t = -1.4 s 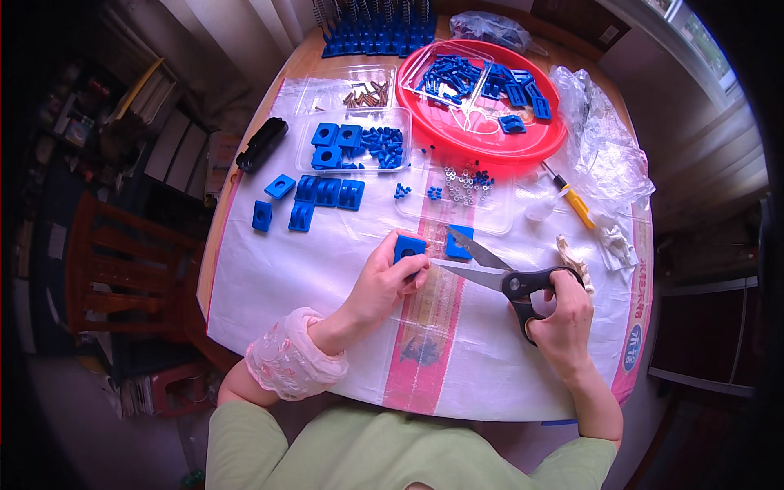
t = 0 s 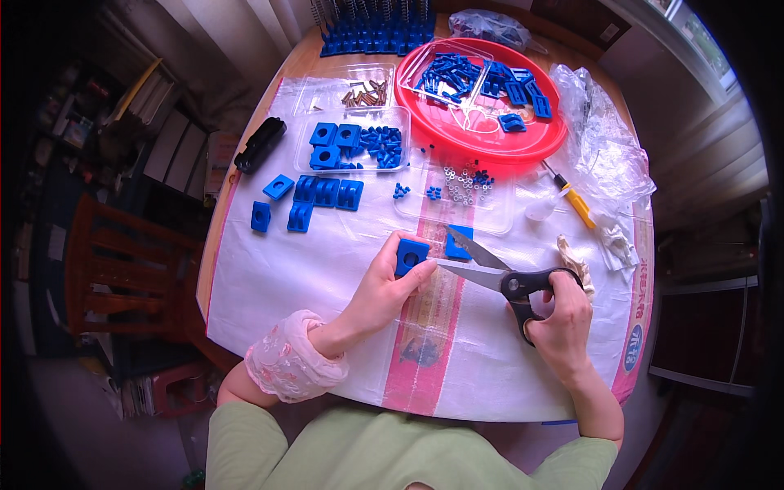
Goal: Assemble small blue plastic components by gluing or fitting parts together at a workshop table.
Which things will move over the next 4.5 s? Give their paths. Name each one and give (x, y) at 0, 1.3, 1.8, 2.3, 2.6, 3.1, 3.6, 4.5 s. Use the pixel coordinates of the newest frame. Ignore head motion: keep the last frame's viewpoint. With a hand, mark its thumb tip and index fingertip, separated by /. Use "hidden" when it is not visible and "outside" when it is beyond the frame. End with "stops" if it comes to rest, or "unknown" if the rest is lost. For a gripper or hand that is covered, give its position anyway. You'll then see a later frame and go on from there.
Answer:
blue plastic plate with round hole: (410, 257) (410, 262) (408, 256) (401, 257) (400, 259) (390, 255) (409, 256) (412, 258)
right hand: (533, 306)/(550, 289) (533, 306)/(550, 290) (517, 299)/(550, 290) (525, 302)/(551, 286) (539, 305)/(554, 286) (546, 297)/(567, 283) (538, 304)/(555, 289) (539, 303)/(554, 289)

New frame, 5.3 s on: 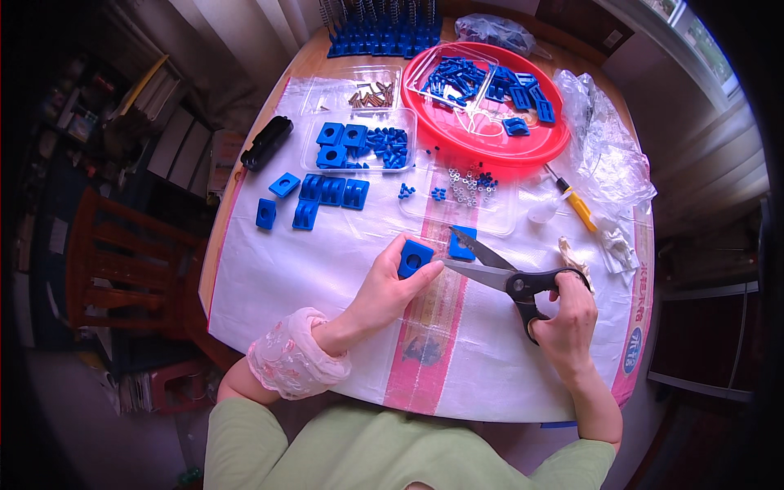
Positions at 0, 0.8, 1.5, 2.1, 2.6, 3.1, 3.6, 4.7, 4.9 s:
left hand: (439, 265)/(432, 261) (438, 265)/(430, 259) (437, 263)/(431, 255) (437, 264)/(429, 257) (439, 265)/(429, 263) (431, 266)/(432, 253) (408, 233)/(426, 257) (439, 267)/(430, 259) (439, 265)/(429, 262)

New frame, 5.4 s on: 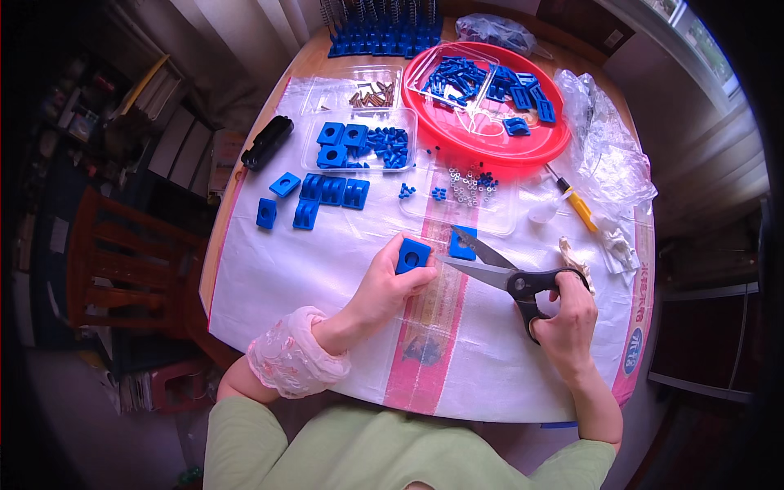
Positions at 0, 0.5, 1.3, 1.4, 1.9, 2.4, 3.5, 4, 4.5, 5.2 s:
black-handled scissors: (517, 283) (548, 274) (651, 301) (639, 306) (648, 305) (629, 290) (637, 290) stops
crumpled beige tissue: (575, 260) (575, 260) (575, 260) (575, 260) (575, 260) (575, 260) (575, 260) (580, 279) (439, 322) (490, 299)
left hand: (436, 271)/(428, 255) (434, 269)/(428, 252) (419, 241)/(428, 261) (417, 237)/(430, 255) (422, 244)/(430, 254) (424, 244)/(430, 254) (424, 245)/(430, 254) (425, 246)/(432, 254) (428, 252)/(431, 242) (434, 257)/(435, 250)
right hand: (542, 307)/(557, 290) (546, 289)/(569, 289) (659, 329)/(665, 330) (635, 333)/(648, 337) (631, 329)/(643, 340) (620, 318)/(630, 328) (629, 318)/(644, 322) (583, 278)/(590, 265) (465, 334)/(460, 327) (504, 311)/(505, 306)

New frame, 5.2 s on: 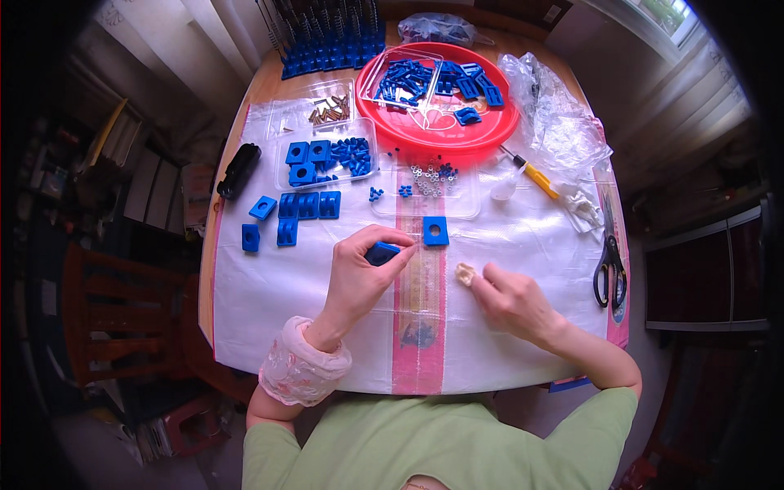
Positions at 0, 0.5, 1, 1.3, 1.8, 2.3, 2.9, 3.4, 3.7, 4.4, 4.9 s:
blue plastic plate with round hole: (382, 254) (377, 247) (377, 249) (379, 261) (318, 254) (297, 249) (338, 253) (394, 264) (393, 258) (384, 255) (396, 263)
blue plastic plate with round hole: (435, 230) (431, 223) (423, 240) (418, 253) (352, 223) (325, 213) (373, 228) (418, 247) (416, 236) (409, 235) (419, 246)
crumpled beige tissue: (468, 276) (501, 301) (501, 301) (501, 301) (469, 279) (375, 247) (503, 232) (477, 219) (549, 224) (429, 244) (528, 229)
left hand: (411, 248)/(411, 242) (401, 244)/(400, 236) (406, 248)/(406, 239) (414, 258)/(414, 242) (357, 231)/(346, 227) (335, 224)/(324, 223) (380, 239)/(371, 233) (400, 260)/(409, 241) (399, 251)/(406, 234) (394, 247)/(398, 230) (405, 257)/(411, 241)
right hand: (485, 286)/(485, 281) (449, 254)/(428, 240) (446, 243)/(431, 234) (430, 255)/(419, 243) (475, 296)/(476, 283) (392, 270)/(387, 258) (515, 254)/(509, 237) (490, 245)/(482, 222) (549, 245)/(545, 227) (443, 260)/(441, 249) (534, 241)/(531, 235)

